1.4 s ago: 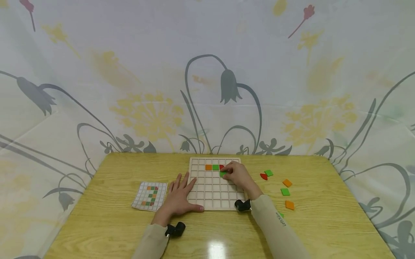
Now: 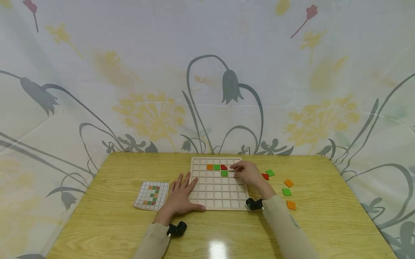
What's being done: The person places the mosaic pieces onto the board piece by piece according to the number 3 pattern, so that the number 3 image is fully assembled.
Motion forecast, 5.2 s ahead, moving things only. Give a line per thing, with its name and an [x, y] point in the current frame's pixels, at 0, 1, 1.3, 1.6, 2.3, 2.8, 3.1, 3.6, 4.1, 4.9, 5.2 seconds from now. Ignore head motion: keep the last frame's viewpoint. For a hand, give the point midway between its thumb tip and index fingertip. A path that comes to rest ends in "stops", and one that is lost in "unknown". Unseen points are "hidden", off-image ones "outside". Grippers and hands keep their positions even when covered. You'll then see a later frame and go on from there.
orange square tile: [291, 205] [291, 205] [291, 205] [291, 205] [291, 205] [292, 205] [292, 206] [292, 207] [293, 207] [287, 201] [280, 198]
right hand: [234, 171] [268, 173] [277, 178] [283, 185] [291, 202] [290, 204] [290, 205] [290, 206] [291, 206] [285, 201] [279, 198]

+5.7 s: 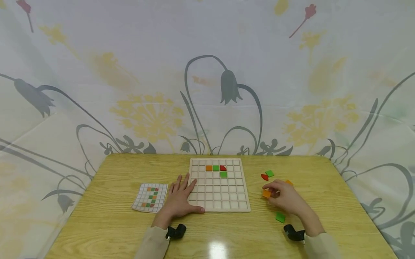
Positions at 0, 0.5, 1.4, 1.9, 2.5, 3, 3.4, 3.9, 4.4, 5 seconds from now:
orange square tile: [267, 194] [251, 188] [229, 181] [226, 182] stops
right hand: [266, 193] [252, 188] [230, 181] [227, 182] stops

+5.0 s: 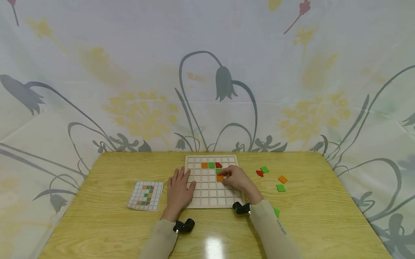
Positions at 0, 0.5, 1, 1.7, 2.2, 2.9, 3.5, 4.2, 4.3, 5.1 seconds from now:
green square tile: [281, 188] [281, 188] [281, 188] [281, 188] [281, 188] [281, 188] [280, 190] [281, 189] [281, 189] [272, 185]
right hand: [222, 178] [222, 177] [237, 169] [276, 168] [286, 176] [280, 187] [279, 188] [280, 189] [279, 189] [271, 184]

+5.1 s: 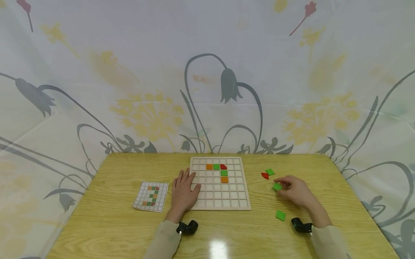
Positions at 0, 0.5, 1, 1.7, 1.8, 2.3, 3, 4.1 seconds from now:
green square tile: [278, 187] [261, 181] [245, 179] [229, 179] [227, 180] [219, 180] stops
right hand: [277, 186] [262, 181] [246, 179] [230, 179] [228, 179] [221, 179] stops

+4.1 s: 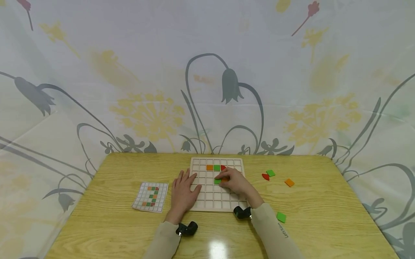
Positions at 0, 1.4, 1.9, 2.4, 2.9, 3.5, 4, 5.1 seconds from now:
green square tile: [271, 173] [271, 173] [271, 173] [271, 173] [271, 174] [271, 174] [272, 175] [255, 182]
right hand: [219, 181] [230, 176] [252, 177] [271, 172] [271, 172] [271, 174] [271, 173] [253, 180]

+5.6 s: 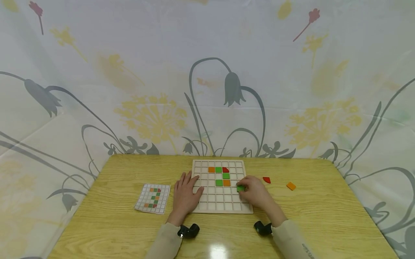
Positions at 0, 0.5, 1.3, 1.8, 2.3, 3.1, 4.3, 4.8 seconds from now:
green square tile: [241, 189] [231, 191] [228, 190] stops
right hand: [240, 188] [230, 191] [226, 190] [226, 191] [227, 190] [242, 186] [269, 180] [267, 178]

